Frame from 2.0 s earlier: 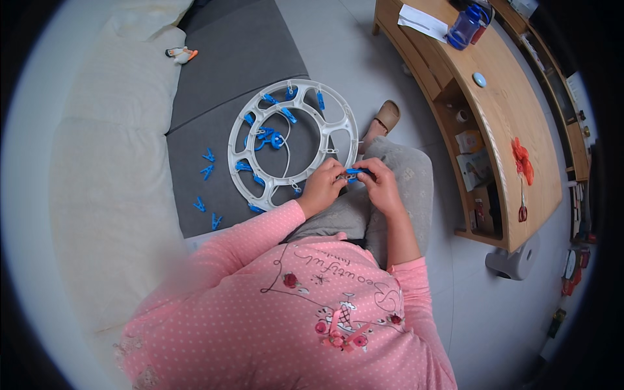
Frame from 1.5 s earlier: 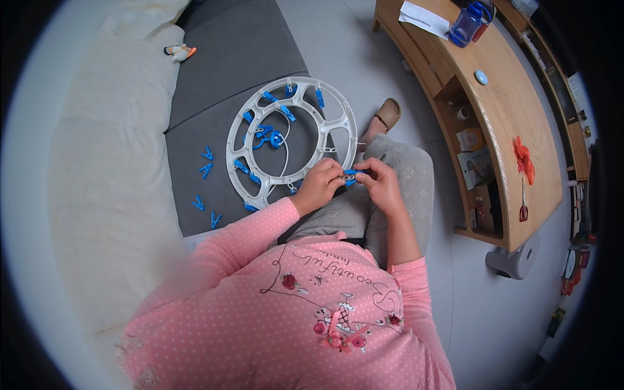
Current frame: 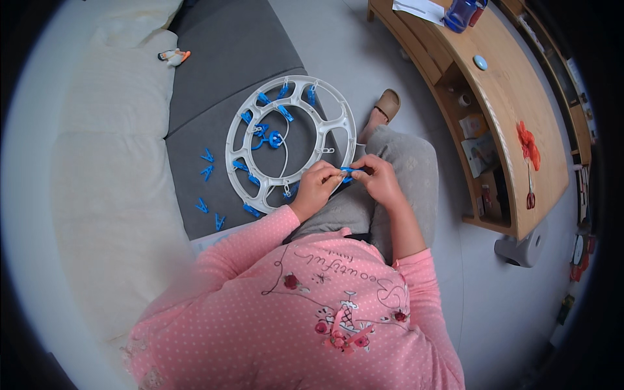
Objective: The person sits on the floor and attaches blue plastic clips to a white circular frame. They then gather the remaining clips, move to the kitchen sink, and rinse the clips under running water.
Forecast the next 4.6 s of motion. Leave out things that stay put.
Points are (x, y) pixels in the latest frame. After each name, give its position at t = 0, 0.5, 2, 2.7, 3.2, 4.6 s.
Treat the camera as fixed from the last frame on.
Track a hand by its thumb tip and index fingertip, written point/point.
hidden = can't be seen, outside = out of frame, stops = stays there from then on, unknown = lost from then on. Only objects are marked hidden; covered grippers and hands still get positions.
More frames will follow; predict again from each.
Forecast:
blue plastic clip: (348, 174) (333, 178) (213, 210) stops
left hand: (341, 178)/(341, 174) (334, 168)/(339, 166) (313, 181)/(313, 171) (308, 175)/(304, 170) (307, 177)/(302, 172) (303, 174)/(303, 172)
right hand: (355, 174)/(355, 168) (342, 178)/(341, 169) (317, 187)/(321, 174) (324, 177)/(322, 169) (317, 179)/(315, 170) (314, 169)/(312, 164)

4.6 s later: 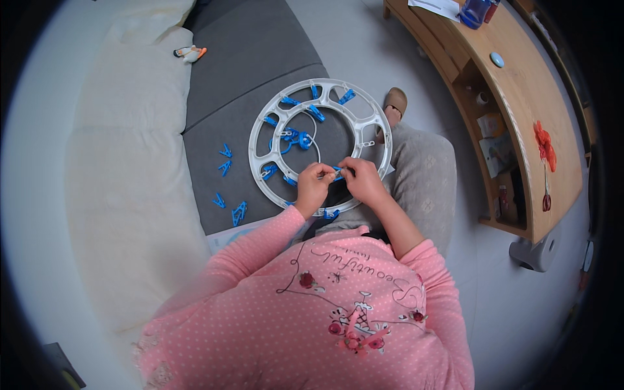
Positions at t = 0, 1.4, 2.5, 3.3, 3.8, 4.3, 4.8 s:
blue plastic clip: hidden (333, 213) (335, 197) stops
left hand: (332, 176)/(332, 173) (254, 167)/(253, 164) (331, 210)/(328, 200) (327, 202)/(320, 200) (326, 203)/(323, 199) stops
right hand: (344, 171)/(342, 166) (336, 202)/(334, 189) (338, 197)/(334, 189) (337, 198)/(330, 183) (337, 200)/(338, 192) (338, 204)/(331, 188) (339, 205)/(331, 192)

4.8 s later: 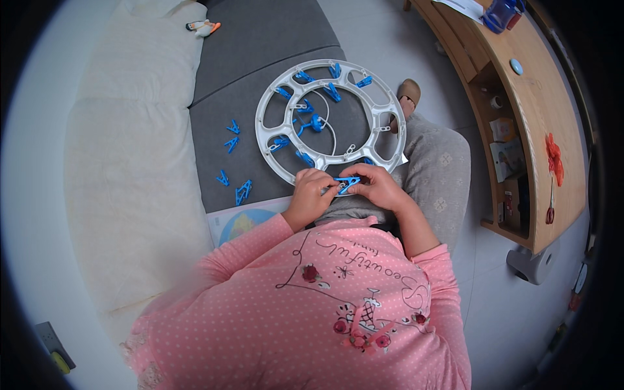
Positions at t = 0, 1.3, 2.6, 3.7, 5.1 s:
blue plastic clip: (348, 183) (335, 187) (257, 191) (259, 186) (259, 186)
left hand: (338, 189)/(334, 187) (332, 191)/(325, 189) (257, 186)/(256, 183) (364, 176)/(363, 161) (371, 177)/(369, 172)
right hand: (350, 191)/(343, 177) (345, 185)/(338, 179) (367, 175)/(374, 165) (370, 171)/(371, 159) (384, 161)/(381, 156)

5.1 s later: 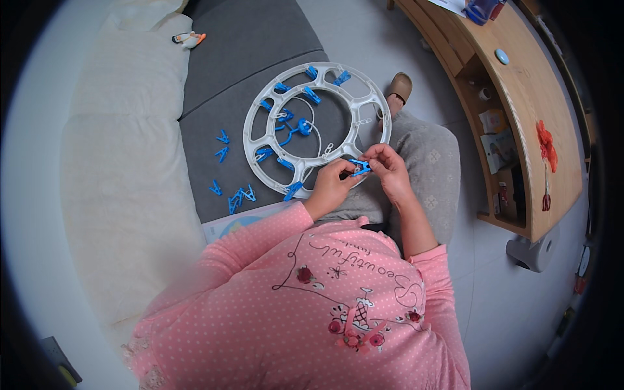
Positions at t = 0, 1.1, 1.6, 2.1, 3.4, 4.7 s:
blue plastic clip: (361, 168) (360, 171) (359, 173) (358, 175) (350, 180) (353, 175)
left hand: (357, 178)/(356, 173) (355, 181)/(353, 175) (350, 177)/(346, 174) (350, 179)/(349, 177) (345, 186)/(343, 182) (351, 185)/(350, 169)
right hand: (369, 161)/(366, 156) (355, 182)/(353, 165) (359, 183)/(356, 166) (359, 186)/(353, 166) (353, 190)/(345, 174) (361, 172)/(357, 167)

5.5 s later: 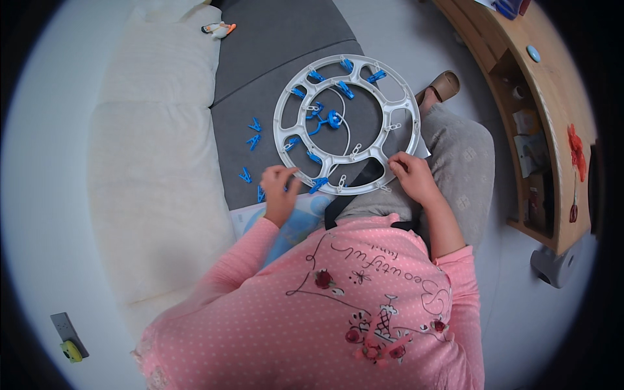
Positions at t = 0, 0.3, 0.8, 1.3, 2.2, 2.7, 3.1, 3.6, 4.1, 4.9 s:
white circular clip hanger frame: (347, 125) (346, 124) (333, 123) (331, 126) (329, 126) (321, 125) (336, 135) (343, 138) (347, 140) (348, 138)
blue plastic clip: (318, 184) (310, 180) (332, 185) (328, 185) (331, 185) (334, 163) (386, 178) (397, 190) (407, 192) (403, 196)
left hand: (297, 182)/(295, 173) (315, 183)/(309, 177) (338, 183)/(337, 175) (323, 185)/(327, 162) (324, 173)/(321, 174) (337, 167)/(336, 167) (376, 182)/(382, 175) (392, 187)/(390, 180) (401, 187)/(396, 182) (404, 191)/(399, 186)
right hand: (393, 165)/(392, 162) (392, 165)/(392, 162) (342, 179)/(338, 173) (343, 181)/(339, 165) (338, 177)/(342, 164) (346, 160)/(343, 146) (391, 168)/(389, 158) (410, 182)/(409, 173) (416, 189)/(416, 179) (415, 190)/(413, 184)

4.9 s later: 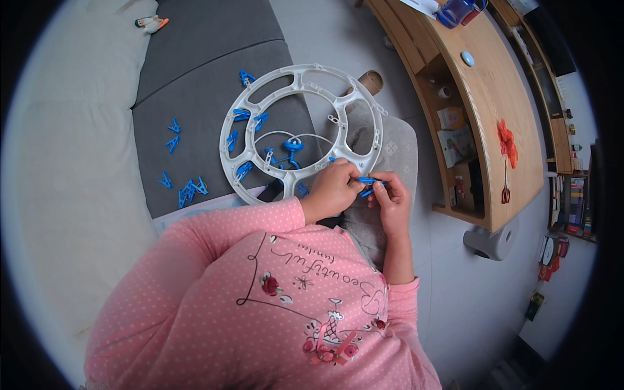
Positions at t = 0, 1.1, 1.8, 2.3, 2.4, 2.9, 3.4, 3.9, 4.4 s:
blue plastic clip: (371, 185) (366, 184) (201, 192) hidden hidden hidden hidden hidden hidden
bunch of blue plastic clips: (192, 190) (192, 190) (195, 193) (171, 164) (178, 164) stops
left hand: (360, 185)/(355, 181) (365, 196)/(368, 177) (205, 193)/(184, 179) (194, 146)/(178, 137) (221, 145)/(214, 132) (276, 160)/(267, 142) (334, 169)/(334, 158) (318, 171)/(318, 162) (324, 175)/(327, 168)
right hand: (374, 182)/(371, 177) (370, 183)/(368, 173) (368, 182)/(362, 177) (365, 184)/(360, 180) (363, 184)/(358, 180) (360, 184)/(356, 180) (358, 184)/(354, 179) (331, 177)/(335, 166) (340, 171)/(336, 165)

